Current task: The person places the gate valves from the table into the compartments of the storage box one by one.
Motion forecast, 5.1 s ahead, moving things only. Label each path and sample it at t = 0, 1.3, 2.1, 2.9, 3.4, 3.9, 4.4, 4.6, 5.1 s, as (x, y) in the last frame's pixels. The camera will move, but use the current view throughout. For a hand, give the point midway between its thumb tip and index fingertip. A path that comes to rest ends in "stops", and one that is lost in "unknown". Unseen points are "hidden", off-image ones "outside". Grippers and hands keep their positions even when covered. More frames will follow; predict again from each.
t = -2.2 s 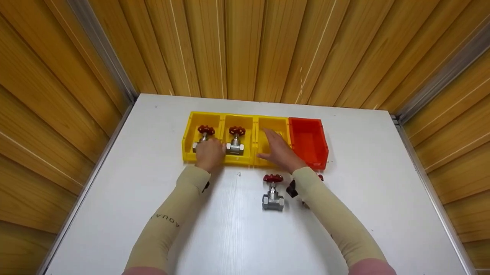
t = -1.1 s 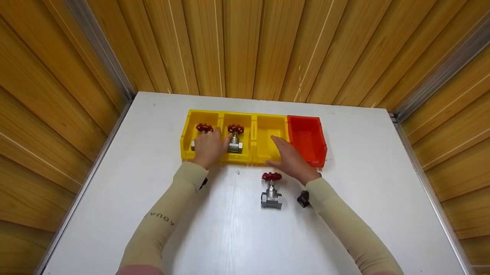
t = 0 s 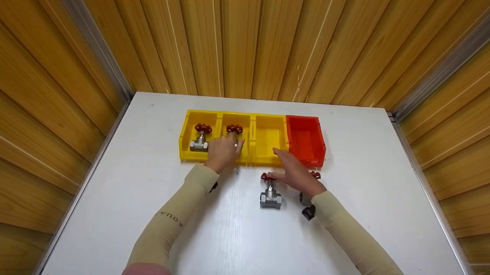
left hand: (242, 143) (252, 148) (256, 150) stops
right hand: (273, 164) (275, 187) (276, 192) (276, 192) (276, 193) (276, 192) (276, 192) (277, 191) (276, 186)

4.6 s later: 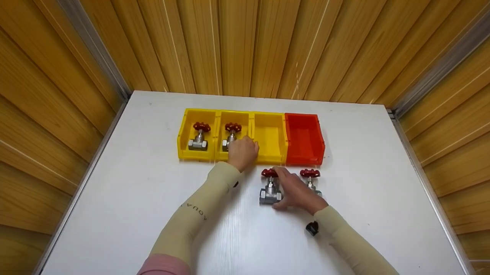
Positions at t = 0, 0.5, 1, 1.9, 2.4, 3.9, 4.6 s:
steel gate valve with red handwheel: (270, 187) (270, 184) (270, 181) (270, 173) (270, 167) (271, 152) (270, 148)
right hand: (276, 189) (275, 184) (275, 182) (274, 174) (275, 169) (276, 154) (275, 149)

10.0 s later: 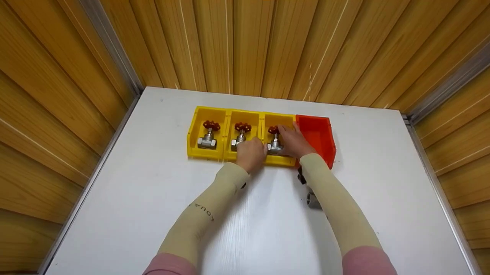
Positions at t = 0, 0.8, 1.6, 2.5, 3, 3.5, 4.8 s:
left hand: (265, 150) (265, 151) (265, 150) (266, 151) (267, 151) (269, 147) (281, 149)
right hand: (280, 142) (280, 142) (280, 142) (281, 142) (284, 141) (291, 143) (308, 153)

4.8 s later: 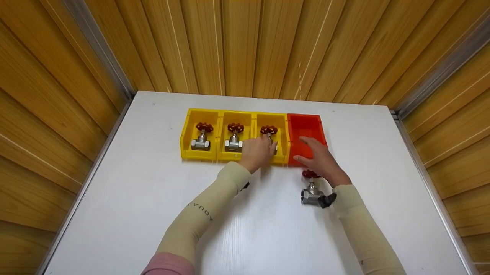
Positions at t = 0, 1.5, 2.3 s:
left hand: (274, 147) (283, 151) (289, 153)
right hand: (301, 151) (312, 176) (317, 188)

